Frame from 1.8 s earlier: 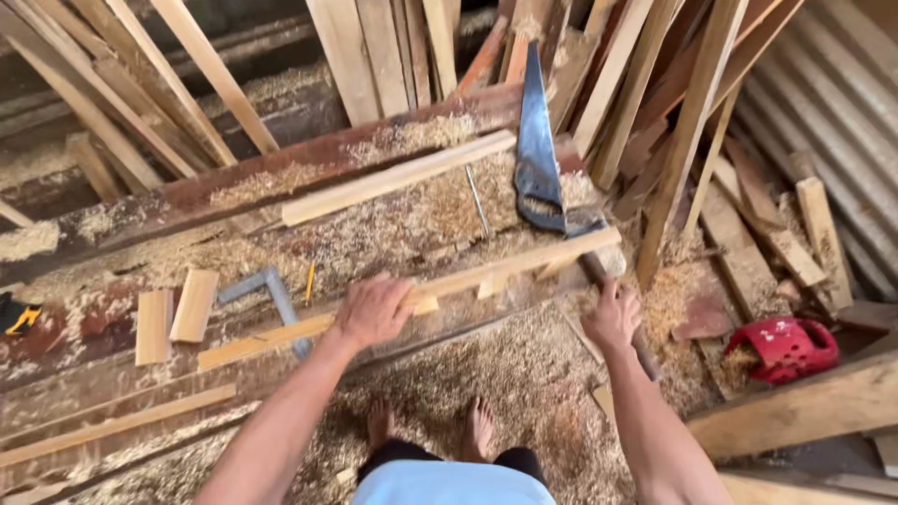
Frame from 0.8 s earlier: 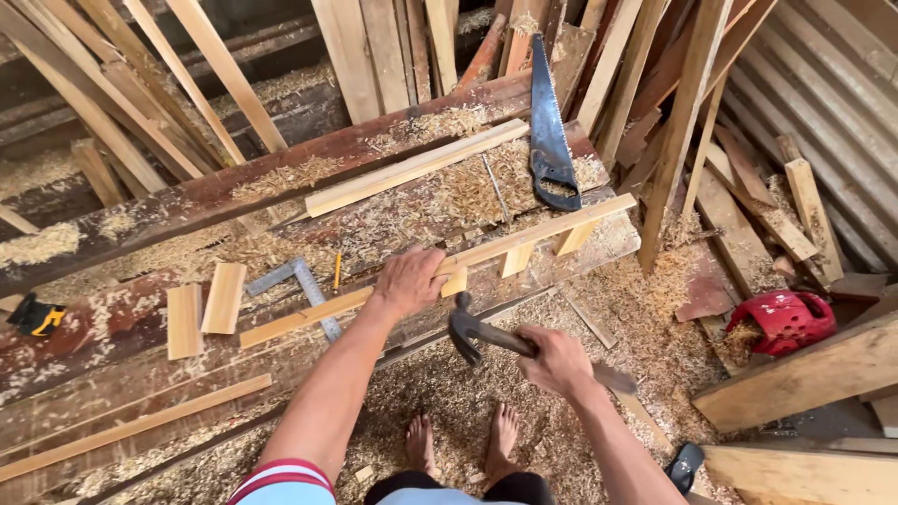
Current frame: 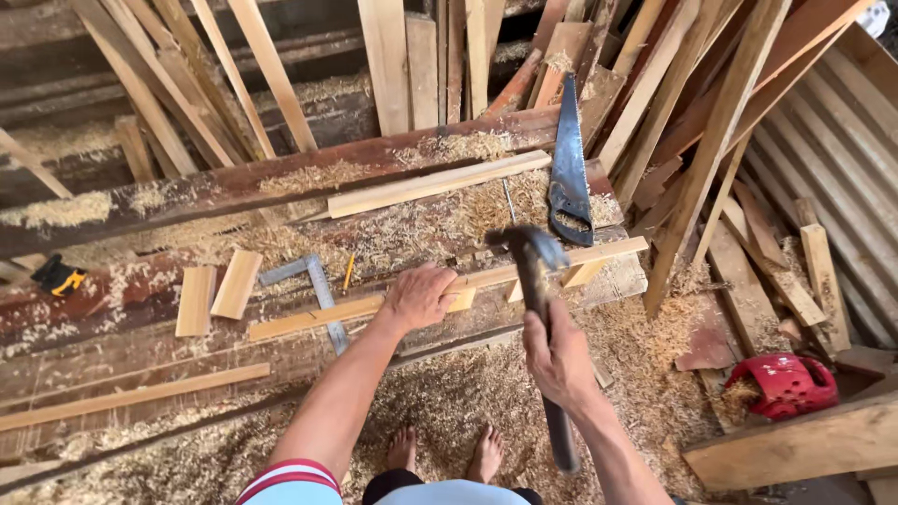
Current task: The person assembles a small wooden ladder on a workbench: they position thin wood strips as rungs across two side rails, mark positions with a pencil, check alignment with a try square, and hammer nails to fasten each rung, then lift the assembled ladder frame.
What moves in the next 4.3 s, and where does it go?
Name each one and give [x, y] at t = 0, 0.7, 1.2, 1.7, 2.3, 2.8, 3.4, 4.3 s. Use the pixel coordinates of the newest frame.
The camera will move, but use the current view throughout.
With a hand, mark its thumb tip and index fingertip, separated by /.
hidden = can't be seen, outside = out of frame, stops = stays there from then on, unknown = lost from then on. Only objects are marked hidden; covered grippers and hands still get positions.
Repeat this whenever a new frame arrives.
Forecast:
claw hammer: [544, 330] [522, 331] [517, 346] [524, 342] [521, 326] [480, 340] [404, 293] [349, 198]
wooden ladder rail with rungs: [452, 285] [455, 290] [455, 290] [456, 289] [475, 279] [447, 244] [434, 244] [427, 251]
short wooden rung block: [236, 283] [236, 283] [236, 283] [236, 283] [236, 283] [236, 283] [241, 274] [368, 276]
left hand: [451, 297]/[445, 289] [460, 297]/[452, 295] [450, 299]/[449, 295] [453, 295]/[451, 292] [396, 304]/[392, 297] [393, 263]/[390, 260] [274, 287]/[231, 276] [361, 306]/[342, 273]
right hand: [531, 319]/[529, 316] [511, 323]/[507, 312] [503, 333]/[508, 334] [507, 324]/[517, 325] [509, 322]/[520, 324] [475, 354]/[486, 351] [407, 306]/[403, 277] [376, 264]/[393, 265]

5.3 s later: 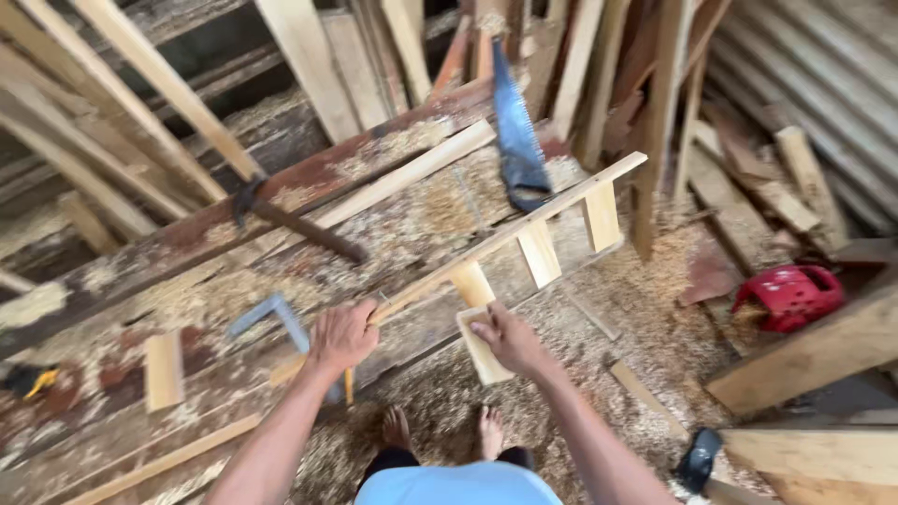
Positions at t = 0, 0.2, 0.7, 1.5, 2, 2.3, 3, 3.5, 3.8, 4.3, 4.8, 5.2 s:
wooden ladder rail with rungs: [467, 260] [510, 252] [507, 245] [510, 237] [517, 238] [519, 238] [533, 239] [527, 244] [524, 248] [521, 258] [526, 250] [538, 254]
short wooden rung block: [484, 346] [487, 332] [476, 309] [450, 295] [454, 293] stops
yellow pencil: [348, 384] [348, 384] [348, 384] hidden hidden hidden hidden [450, 359] [434, 308] [410, 228] stops
left hand: [369, 323]/[367, 319] [417, 308]/[413, 300] [449, 292]/[440, 291] [438, 289]/[426, 291] [443, 284]/[429, 280] [445, 281]/[429, 286] [451, 287]/[434, 287] [459, 283]/[450, 279] [461, 283]/[452, 278] [452, 293]/[444, 293] [453, 289]/[446, 297] [464, 285]/[456, 286]
right hand: [477, 324]/[479, 326] [481, 326]/[497, 324] [482, 308]/[475, 301] [448, 284]/[445, 284] [452, 279]/[450, 279] [459, 276]/[455, 280] [339, 396]/[352, 361] [445, 330]/[450, 335] [470, 208]/[471, 217] [477, 185]/[493, 181] [409, 231]/[410, 228] [335, 259]/[340, 247]

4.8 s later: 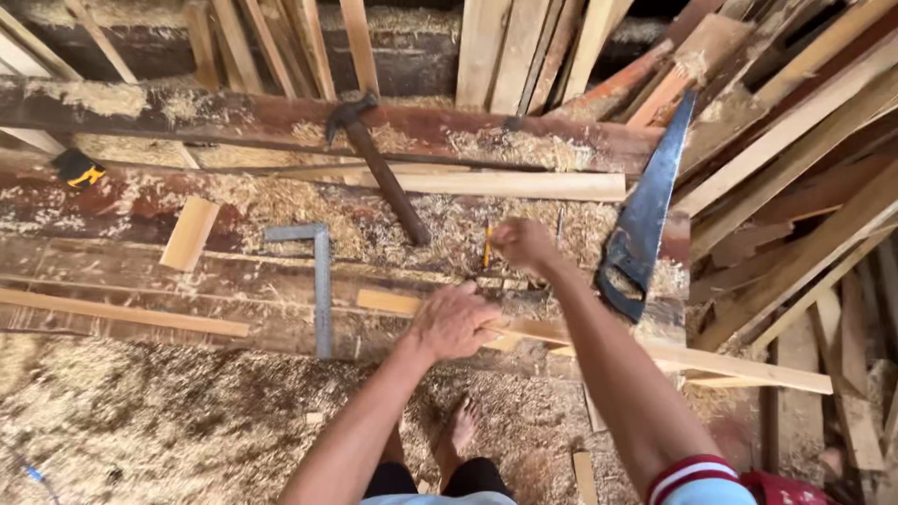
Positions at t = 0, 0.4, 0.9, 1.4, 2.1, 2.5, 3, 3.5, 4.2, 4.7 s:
claw hammer: [382, 175] [376, 166] [447, 186] [660, 420] [678, 471] [674, 483] [649, 494] [668, 425] [663, 385] [642, 456]
wooden ladder rail with rungs: [589, 339] [589, 342] [581, 344] [580, 345] [658, 367] [646, 365] [647, 368] [642, 360] stops
short wooden rung block: [502, 341] [502, 343] [501, 347] [501, 350] [537, 358] [559, 362] [561, 367] [560, 362] stops
left hand: [493, 329]/[482, 331] [506, 332]/[497, 325] [510, 336]/[519, 330] [493, 318]/[478, 318] [563, 334]/[546, 329] [547, 333]/[532, 328] [542, 334]/[530, 331] [546, 335]/[535, 330] stops
right hand: [487, 243]/[489, 239] [401, 225]/[412, 214] [475, 251]/[485, 242] [618, 467]/[634, 458] [614, 491]/[626, 491] [613, 481]/[626, 475] [607, 473]/[616, 487] [655, 405]/[649, 398] [645, 381]/[641, 370] [618, 436]/[619, 424]

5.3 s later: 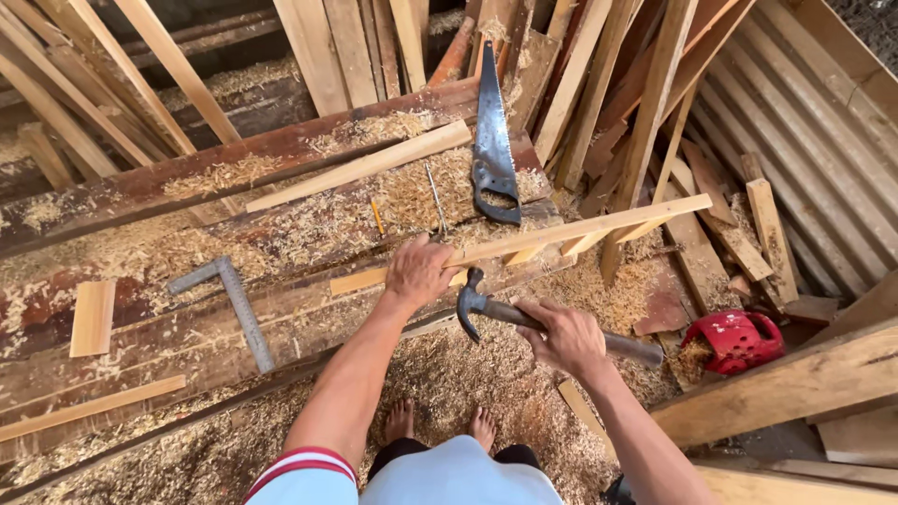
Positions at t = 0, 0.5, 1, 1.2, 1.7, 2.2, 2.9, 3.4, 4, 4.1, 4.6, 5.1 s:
claw hammer: [544, 325] [550, 316] [561, 256] [516, 289] [510, 310] [526, 290] [534, 295] [382, 289] [265, 244] [292, 233] stops
wooden ladder rail with rungs: [525, 241] [523, 241] [525, 241] [525, 242] [526, 241] [525, 241] [445, 222] [455, 219] [455, 219] [455, 219] [455, 219] [468, 222]
short wooden rung block: [459, 278] [460, 276] [465, 273] [464, 273] [464, 272] [466, 271] [427, 274] [438, 272] [438, 272] [438, 272] [438, 272] [433, 293]
short wooden rung block: [93, 317] [93, 317] [93, 317] [93, 317] [93, 317] [93, 317] [93, 317] [93, 317] [146, 308] [192, 304] [390, 259] [447, 263]
left hand: [458, 273]/[445, 267] [457, 272]/[447, 264] [459, 271]/[446, 268] [460, 265]/[445, 266] [459, 268]/[452, 266] [459, 272]/[445, 273] [409, 240]/[408, 244] [237, 287]/[234, 284] [165, 319]/[148, 339] [208, 317]/[193, 334] [380, 310]/[353, 272] [347, 313]/[344, 302]
right hand: [522, 331]/[519, 303] [530, 322]/[526, 296] [550, 298]/[549, 275] [514, 304]/[512, 281] [503, 300]/[508, 300] [510, 280]/[525, 275] [528, 302]/[537, 305] [389, 293]/[392, 283] [302, 254]/[272, 228] [321, 245]/[296, 217] [388, 261]/[404, 248] [447, 260]/[447, 260]

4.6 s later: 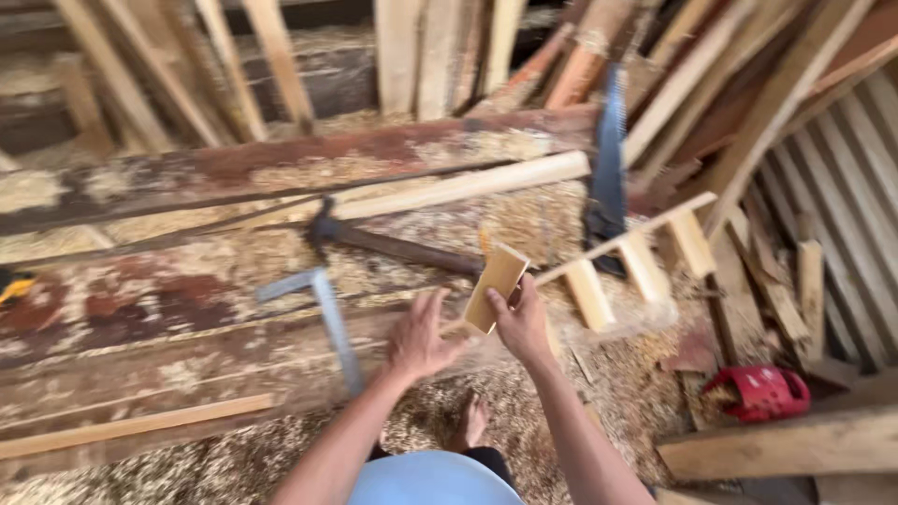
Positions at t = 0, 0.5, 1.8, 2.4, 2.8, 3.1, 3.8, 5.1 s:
wooden ladder rail with rungs: [578, 262] [575, 262] [646, 281] [651, 280] [644, 277] [646, 279] [650, 282] [698, 283]
short wooden rung block: [551, 337] [530, 332] [574, 311] [576, 310] [571, 309] [573, 312] [575, 313] [625, 308]
short wooden rung block: [494, 290] [541, 297] [521, 336] [498, 326] [493, 328] [494, 328] [494, 331] [552, 315]
left hand: [473, 341]/[440, 292] [428, 333]/[423, 320] [495, 297]/[483, 305] [486, 324]/[481, 305] [470, 321]/[468, 309] [479, 318]/[473, 313] [483, 325]/[474, 316] [536, 311]/[531, 301]
right hand: [492, 292]/[504, 277] [540, 294]/[534, 291] [525, 347]/[519, 328] [500, 310]/[496, 303] [493, 313]/[486, 308] [493, 314]/[487, 309] [492, 317]/[486, 315] [650, 276]/[636, 281]

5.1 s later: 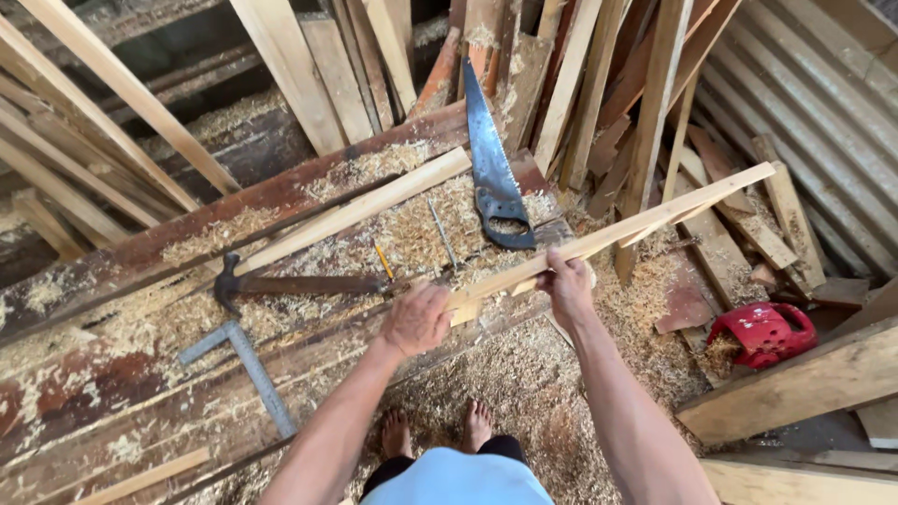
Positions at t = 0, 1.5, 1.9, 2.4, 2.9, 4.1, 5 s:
claw hammer: [297, 285] [297, 285] [297, 285] [297, 285] [297, 285] [515, 311] [556, 352]
short wooden rung block: [526, 285] [521, 280] [522, 280] [524, 283] [518, 291] [509, 292] [519, 288]
right hand: [551, 247]/[541, 255] [454, 294]/[450, 291] [455, 295]/[451, 292] [461, 301]/[458, 291] [366, 289]/[367, 289] [534, 352]/[539, 333] [540, 375]/[554, 355]

